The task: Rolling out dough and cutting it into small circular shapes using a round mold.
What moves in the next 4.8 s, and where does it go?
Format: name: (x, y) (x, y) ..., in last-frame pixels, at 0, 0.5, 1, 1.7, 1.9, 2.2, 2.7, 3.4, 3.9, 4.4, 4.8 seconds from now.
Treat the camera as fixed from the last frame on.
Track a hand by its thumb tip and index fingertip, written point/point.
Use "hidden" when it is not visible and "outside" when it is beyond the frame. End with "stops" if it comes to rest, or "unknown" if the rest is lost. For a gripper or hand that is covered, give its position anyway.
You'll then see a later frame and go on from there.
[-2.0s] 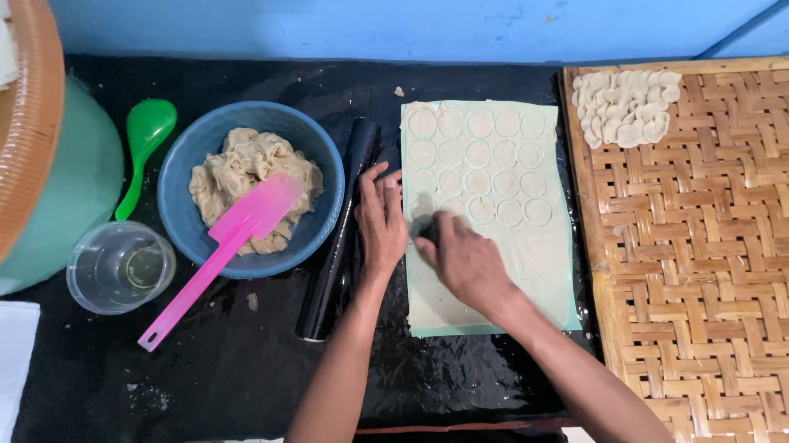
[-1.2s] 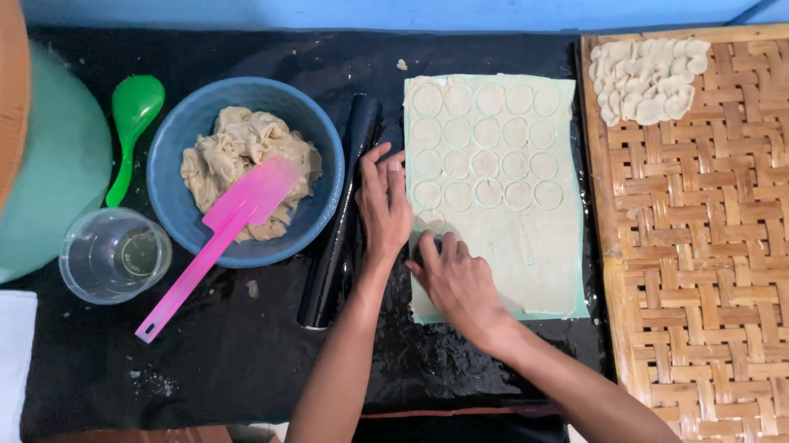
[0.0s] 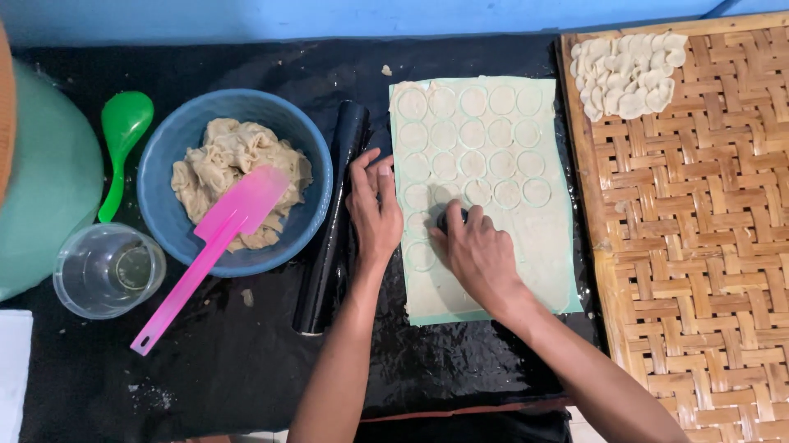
small dark round mold: (449, 221) (477, 218) (479, 222) (488, 215) (523, 218) (511, 221) (506, 221) (537, 224) (536, 217) (554, 236) (487, 330)
left hand: (386, 167)/(380, 151) (389, 167)/(382, 153) (393, 168)/(382, 152) (395, 180)/(377, 155) (395, 179)/(371, 154) (396, 181)/(375, 155) (396, 181)/(376, 156) (396, 181)/(379, 156) (397, 180)/(381, 156) (394, 179)/(381, 158) (390, 176)/(383, 157)
right hand: (435, 233)/(459, 212) (463, 226)/(486, 213) (462, 231)/(490, 213) (478, 222)/(500, 207) (510, 224)/(533, 204) (496, 231)/(523, 208) (490, 228)/(519, 214) (524, 233)/(552, 213) (520, 225)/(551, 217) (539, 241)/(561, 233) (478, 342)/(497, 315)

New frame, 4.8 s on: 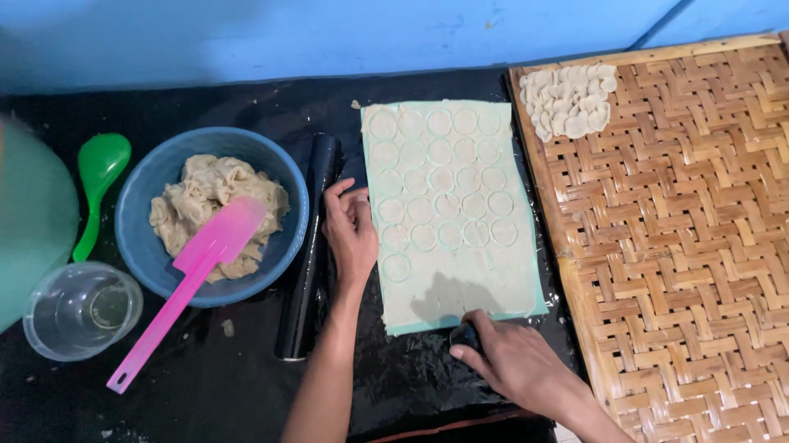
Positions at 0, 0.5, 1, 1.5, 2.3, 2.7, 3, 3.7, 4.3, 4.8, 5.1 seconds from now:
small dark round mold: (464, 337) (427, 253) (420, 256) (423, 250) (446, 246) (447, 248) (488, 248) (477, 249) (524, 251) (507, 241) (506, 245)
right hand: (456, 349)/(472, 322) (416, 267)/(437, 241) (408, 265)/(429, 241) (409, 256)/(431, 240) (434, 256)/(458, 240) (434, 255)/(457, 240) (477, 256)/(497, 236) (464, 255)/(487, 240) (513, 255)/(538, 236) (492, 246)/(519, 239) (489, 249)/(518, 241)

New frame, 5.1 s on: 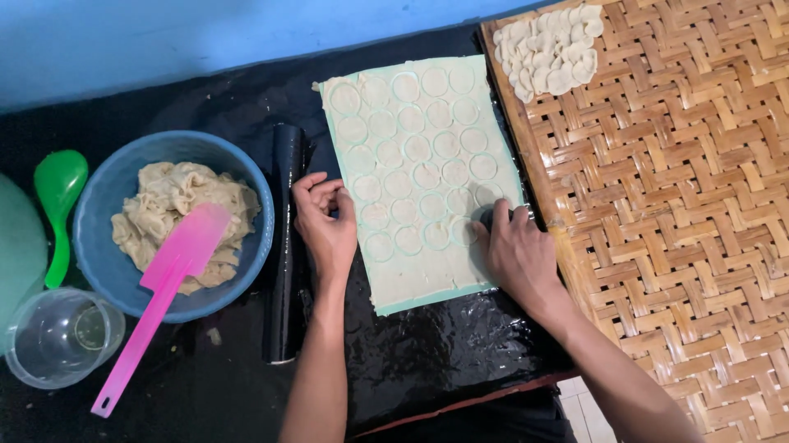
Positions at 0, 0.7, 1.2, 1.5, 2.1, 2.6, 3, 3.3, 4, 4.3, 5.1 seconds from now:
small dark round mold: (492, 220) (479, 302) (400, 262) (380, 258) (379, 259) (411, 254) (408, 253) (409, 253) (442, 246) (439, 241) (449, 236)
rolled dough on green plastic sheet: (423, 183) (408, 179) (408, 179) (405, 162) (416, 161) stops
left hand: (343, 190)/(324, 175) (338, 186)/(325, 173) (329, 182)/(319, 173) (329, 182)/(319, 173) (330, 181)/(320, 173) (332, 182)/(321, 174) (333, 183)/(321, 175) (333, 184)/(321, 174) (335, 183)/(323, 175) (333, 184)/(321, 176) (343, 195)/(327, 180)
right hand: (474, 227)/(505, 214) (472, 319)/(488, 293) (388, 276)/(411, 244) (363, 274)/(388, 252) (366, 274)/(389, 252) (402, 270)/(421, 245) (398, 266)/(418, 244) (397, 263)/(418, 245) (431, 261)/(453, 236) (426, 250)/(455, 238) (433, 248)/(453, 227)

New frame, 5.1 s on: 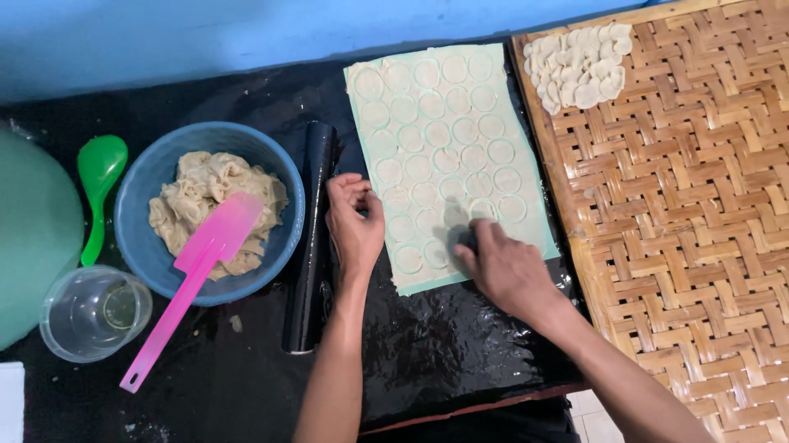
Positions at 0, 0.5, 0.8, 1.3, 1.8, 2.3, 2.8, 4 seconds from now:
small dark round mold: (473, 239) (487, 246) (486, 246) (483, 247) (520, 246) (518, 246) (498, 221) (420, 170)
right hand: (458, 250)/(478, 231) (472, 256)/(496, 236) (468, 256)/(492, 233) (467, 254)/(495, 236) (503, 257)/(530, 233) (498, 259)/(524, 244) (489, 229)/(513, 208) (406, 182)/(433, 168)

